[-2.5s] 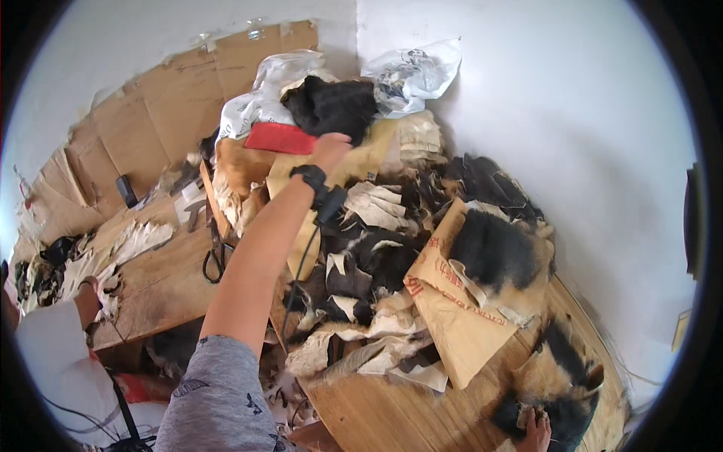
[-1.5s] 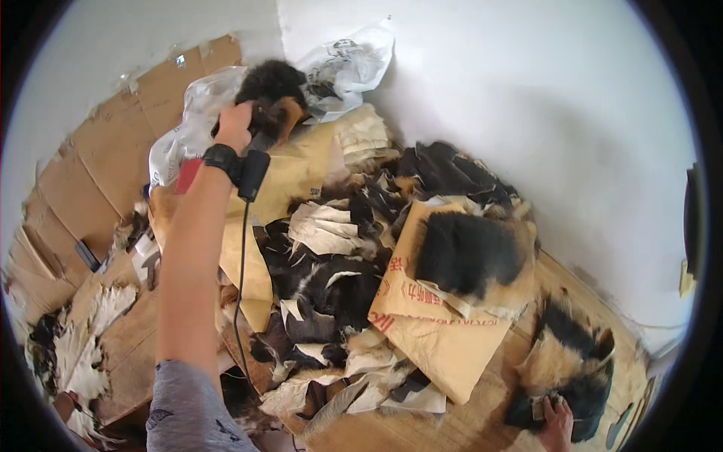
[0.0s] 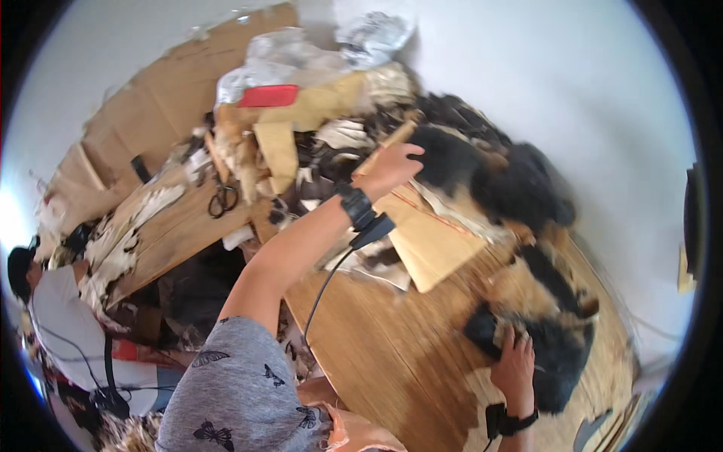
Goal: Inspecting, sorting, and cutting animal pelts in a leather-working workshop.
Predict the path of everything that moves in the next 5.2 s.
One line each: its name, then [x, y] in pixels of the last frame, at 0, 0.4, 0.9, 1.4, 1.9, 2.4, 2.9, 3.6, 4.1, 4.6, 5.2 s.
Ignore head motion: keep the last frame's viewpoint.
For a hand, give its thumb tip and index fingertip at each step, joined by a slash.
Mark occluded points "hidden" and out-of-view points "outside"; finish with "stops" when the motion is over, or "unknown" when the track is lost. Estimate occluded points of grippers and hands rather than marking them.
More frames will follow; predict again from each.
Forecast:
plain yellow paper template: [303, 115] [293, 115] [320, 105] [327, 27] [506, 47] [615, 315] [603, 370] [594, 378] stops
stack of black and tan pelts: [537, 322] [537, 322] [537, 322] [537, 322] [537, 322] [537, 322] [537, 322] [531, 324] [528, 330] [434, 192] [271, 111]
left hand: [412, 163]/[412, 148] [257, 141]/[258, 130] [294, 98]/[295, 95] [288, 16]/[291, 19] outside/[468, 1] [567, 408]/[581, 399] [472, 280]/[472, 272] [509, 297]/[504, 293] [497, 295]/[490, 284] [348, 170]/[352, 155] [236, 122]/[211, 111]
right hand: [501, 361]/[514, 327] [506, 365]/[518, 329] [505, 356]/[519, 331] [499, 372]/[519, 336] [495, 352]/[510, 321] [584, 396]/[583, 383] [590, 416]/[605, 425] [546, 382]/[543, 382] [541, 399]/[551, 385] [500, 259]/[515, 242] [348, 147]/[362, 125]

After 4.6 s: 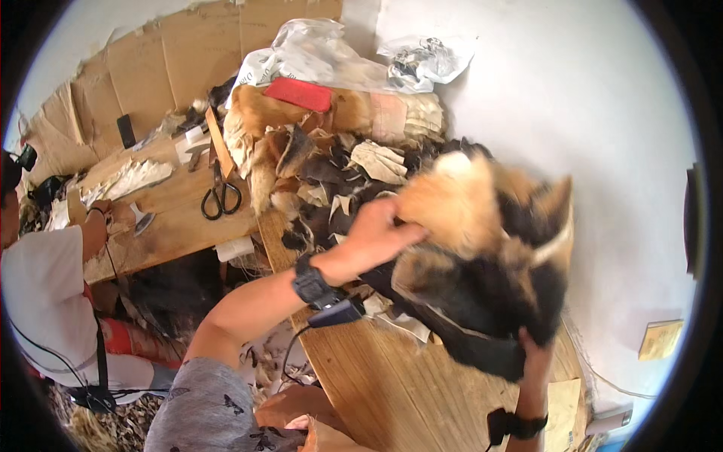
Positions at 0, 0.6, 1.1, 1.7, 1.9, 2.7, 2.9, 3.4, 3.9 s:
plain yellow paper template: [564, 415] [564, 415] [564, 415] [548, 435] [548, 430] [572, 387] [589, 410] [563, 428] [569, 425]
stack of black and tan pelts: [486, 266] [314, 117] [360, 143] stops
left hand: [422, 230]/[423, 211] [268, 115]/[243, 93] [336, 138]/[331, 108] [552, 295]/[556, 275] [549, 297]/[554, 275] [511, 253]/[509, 243] [509, 263]/[505, 255] [520, 262]/[527, 237] [463, 189]/[454, 171]
right hand: [519, 329]/[531, 315] [415, 197]/[429, 175] [516, 355]/[508, 356] outside outside [595, 411]/[600, 409] [586, 447]/[589, 443] outside [567, 450]/[572, 446]

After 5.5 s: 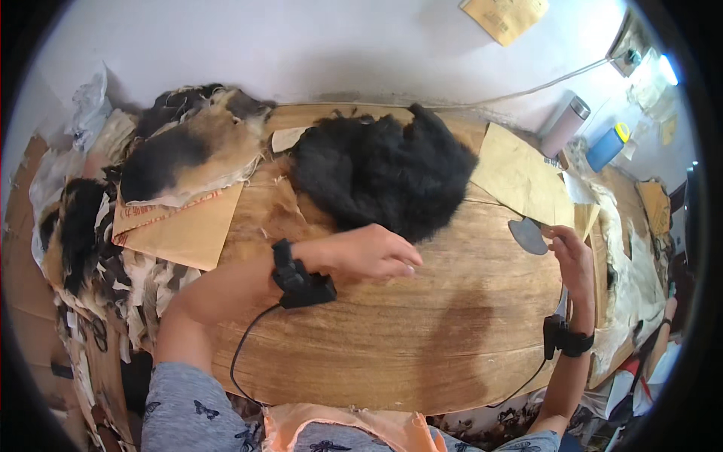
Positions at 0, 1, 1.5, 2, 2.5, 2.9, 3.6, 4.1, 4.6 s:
large black pelt with cream underside: [382, 173] [380, 176] [466, 90] [448, 189] [352, 225] [369, 216] [373, 227] [416, 251] [427, 259]
left hand: [415, 266]/[422, 256] [327, 132]/[325, 137] [372, 9]/[377, 6] [363, 99]/[369, 87] [293, 164]/[288, 149] [345, 251]/[347, 224] [267, 240]/[266, 238] [315, 297]/[319, 287] [280, 282]/[278, 279]
right hand: [555, 242]/[555, 231] [462, 156]/[468, 157] [597, 106]/[600, 104] [516, 234]/[520, 223] [365, 342]/[346, 322] [470, 275]/[474, 246] [462, 290]/[465, 278] [499, 298]/[492, 277] [479, 328]/[483, 330]

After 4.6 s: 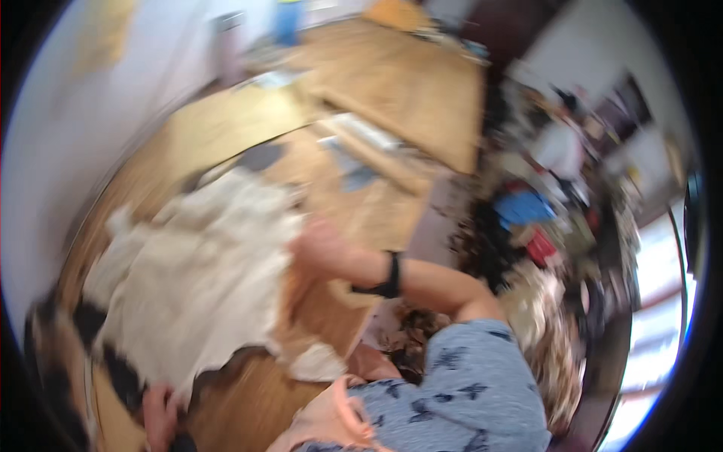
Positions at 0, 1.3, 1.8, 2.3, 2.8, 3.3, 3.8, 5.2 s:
large black pelt with cream underside: [192, 282] [203, 304] [200, 316] [227, 356] [235, 358] [240, 348] [242, 342] [237, 336]
left hand: [172, 398]/[169, 398] [262, 371]/[249, 353] [284, 357]/[274, 341] [302, 403]/[296, 403] [361, 366]/[341, 338] [376, 341]/[330, 318] [351, 335]/[347, 312] [355, 337]/[354, 319]
right hand: [308, 259]/[312, 257] [277, 256]/[265, 245] [263, 271]/[237, 254] [318, 326]/[288, 306] [270, 276]/[245, 256] [244, 212]/[258, 208] [246, 234]/[257, 226] [263, 163]/[267, 149]

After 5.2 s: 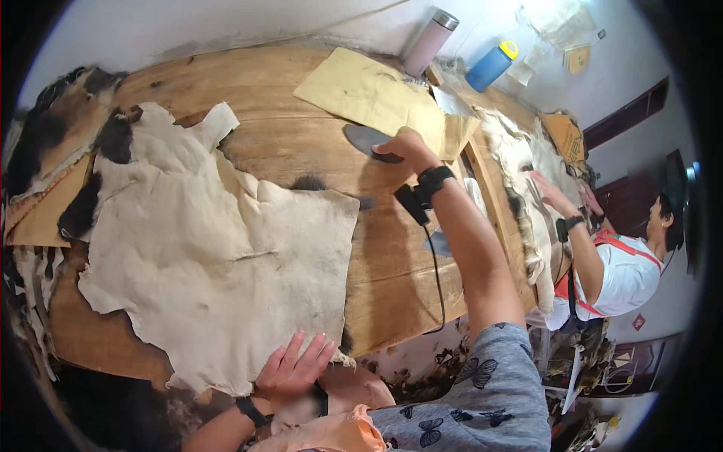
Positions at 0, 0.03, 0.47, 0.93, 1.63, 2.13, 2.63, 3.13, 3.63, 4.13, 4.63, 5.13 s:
large black pelt with cream underside: [215, 260] [215, 260] [215, 260] [215, 260] [215, 260] [209, 268] [239, 248] [240, 267] [254, 260] [216, 281] [185, 298] [207, 278]
dark flat scraper blade: [372, 142] [369, 140] [307, 92] stops
shiny flared metal knife: [437, 243] [437, 243] [435, 229] [433, 217] [430, 168] stops
left hand: [313, 357]/[328, 343] [314, 358]/[329, 345] [312, 356]/[326, 342] [313, 356]/[326, 341] [318, 357]/[330, 340] [219, 334]/[222, 318] [197, 354]/[204, 342] [165, 296]/[161, 263] [94, 247]/[83, 232] [147, 376]/[146, 363] [125, 370]/[125, 364] [153, 307]/[149, 329]
right hand: [377, 150]/[390, 143] [373, 150]/[384, 140] [406, 170]/[413, 173] [427, 188]/[429, 186] [422, 210]/[425, 211] [333, 318]/[320, 286] [405, 265]/[401, 237] [353, 303]/[363, 253] unknown

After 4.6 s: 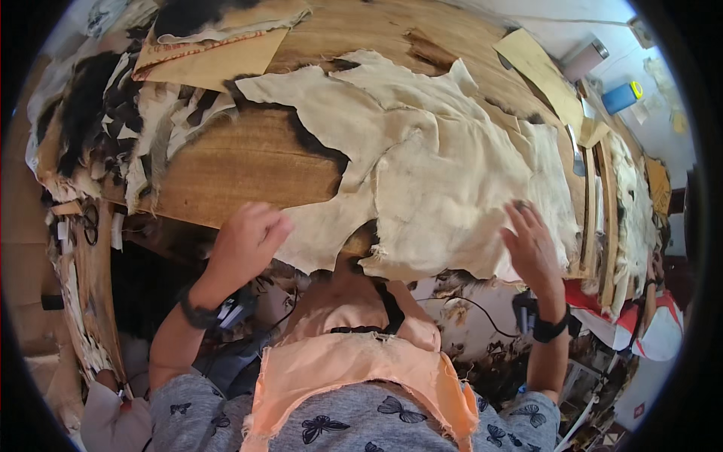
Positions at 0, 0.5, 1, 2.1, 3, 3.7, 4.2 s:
large black pelt with cream underside: [424, 169] [422, 167] [417, 165] [412, 173] [435, 172] [440, 177] [446, 189]
left hand: [290, 231]/[287, 227] [354, 175]/[329, 198] [360, 177]/[332, 190] [346, 207]/[319, 214] [372, 238]/[358, 192] [416, 234]/[417, 191] [404, 281]/[412, 232]
right hand: [506, 234]/[510, 205] [426, 182]/[434, 147] [420, 188]/[431, 149] [423, 188]/[433, 149] [426, 188]/[432, 151] [519, 228]/[525, 197] [523, 261]/[533, 230]

